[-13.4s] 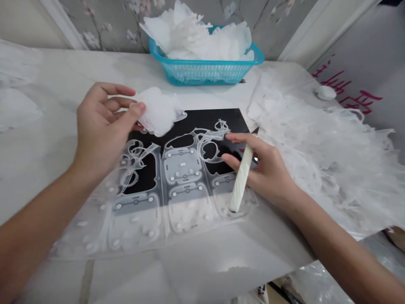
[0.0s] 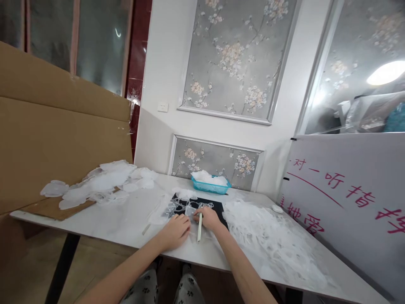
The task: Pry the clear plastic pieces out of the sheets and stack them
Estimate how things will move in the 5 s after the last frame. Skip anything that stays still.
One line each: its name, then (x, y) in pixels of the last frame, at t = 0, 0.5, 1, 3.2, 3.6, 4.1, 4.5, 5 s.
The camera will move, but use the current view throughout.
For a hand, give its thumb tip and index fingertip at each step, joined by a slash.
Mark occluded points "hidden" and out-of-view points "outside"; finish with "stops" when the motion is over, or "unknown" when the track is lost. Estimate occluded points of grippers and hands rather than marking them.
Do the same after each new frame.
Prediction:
pale green pen-shaped craft knife: (200, 226) (200, 211) (247, 171) (191, 224) (202, 201) (223, 262) (224, 224) (186, 224)
clear die-cut plastic sheet: (189, 212) (187, 216) (194, 220) (188, 217) (193, 217) (196, 215) (192, 217) (191, 215)
left hand: (189, 227)/(191, 227) (193, 231)/(195, 223) (194, 232)/(197, 222) (177, 235)/(181, 226) (175, 225)/(173, 223) (177, 197)/(174, 196) (184, 201)/(183, 198) (190, 193)/(190, 192)
right hand: (195, 216)/(196, 211) (202, 204)/(204, 200) (246, 168)/(250, 166) (193, 208)/(194, 204) (203, 196)/(205, 193) (214, 238)/(207, 240) (216, 219)/(208, 222) (185, 210)/(187, 207)

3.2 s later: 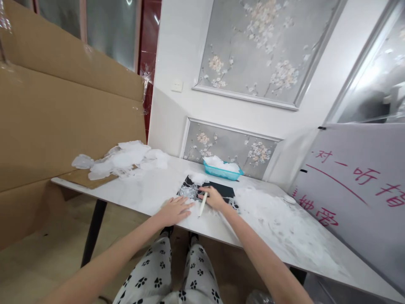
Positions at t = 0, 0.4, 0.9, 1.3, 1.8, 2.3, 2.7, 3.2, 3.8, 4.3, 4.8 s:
pale green pen-shaped craft knife: (202, 204) (213, 185) (233, 239) (237, 207) (198, 204) (225, 177) (214, 188) (208, 195) (208, 199) (202, 201) (205, 202)
left hand: (190, 212)/(194, 205) (188, 203)/(186, 202) (189, 179)/(186, 178) (196, 183)/(195, 180) (204, 176)/(203, 175) (192, 201)/(192, 196) (191, 207)/(190, 195) (190, 208)/(189, 197) unknown
right hand: (205, 190)/(205, 187) (215, 180)/(217, 178) (225, 219)/(218, 219) (230, 202)/(221, 204) (198, 191)/(199, 189) (214, 177)/(216, 176) (199, 186)/(198, 185) (192, 196)/(191, 195) (192, 201)/(191, 199) (188, 201)/(188, 199) (191, 201)/(193, 200)

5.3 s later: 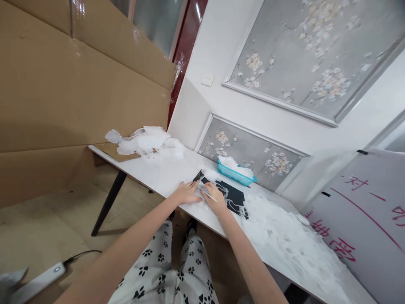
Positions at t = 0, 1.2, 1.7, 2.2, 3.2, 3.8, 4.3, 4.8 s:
pale green pen-shaped craft knife: (209, 195) (255, 174) (250, 175) (245, 178) (222, 192) (235, 192) (248, 195) (258, 233)
translucent plastic piece: hidden (230, 163) (223, 173) (214, 184) (215, 186) (225, 191) (238, 188) (218, 193)
left hand: (201, 199)/(201, 187) (198, 198)/(199, 191) (199, 199)/(201, 192) (201, 189)/(203, 184) (200, 186)/(198, 184) (196, 183)/(194, 182) (191, 179)/(188, 177) (204, 194)/(205, 193)
right hand: (201, 191)/(201, 187) (241, 168)/(241, 169) unknown

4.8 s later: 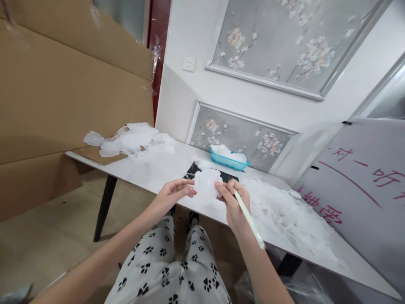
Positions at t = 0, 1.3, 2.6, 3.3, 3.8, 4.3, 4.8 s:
pale green pen-shaped craft knife: (249, 219) (263, 199) (259, 186) (239, 174) (215, 179) (209, 182) (209, 182)
translucent plastic piece: (207, 185) (253, 196) hidden hidden hidden hidden hidden
clear die-cut plastic sheet: hidden hidden (251, 193) (209, 183) (208, 186) (207, 190) (207, 190)
left hand: (192, 188)/(195, 187) (171, 190)/(174, 193) (183, 184)/(181, 180) (192, 179)/(193, 172) (184, 177)/(182, 172) (185, 182)/(184, 178) (185, 182)/(184, 178)
right hand: (218, 186)/(232, 198) (260, 192)/(263, 196) (252, 187)/(256, 184) (229, 167)/(226, 169) (199, 175)/(198, 173) (194, 180)/(192, 181) (194, 181)/(193, 182)

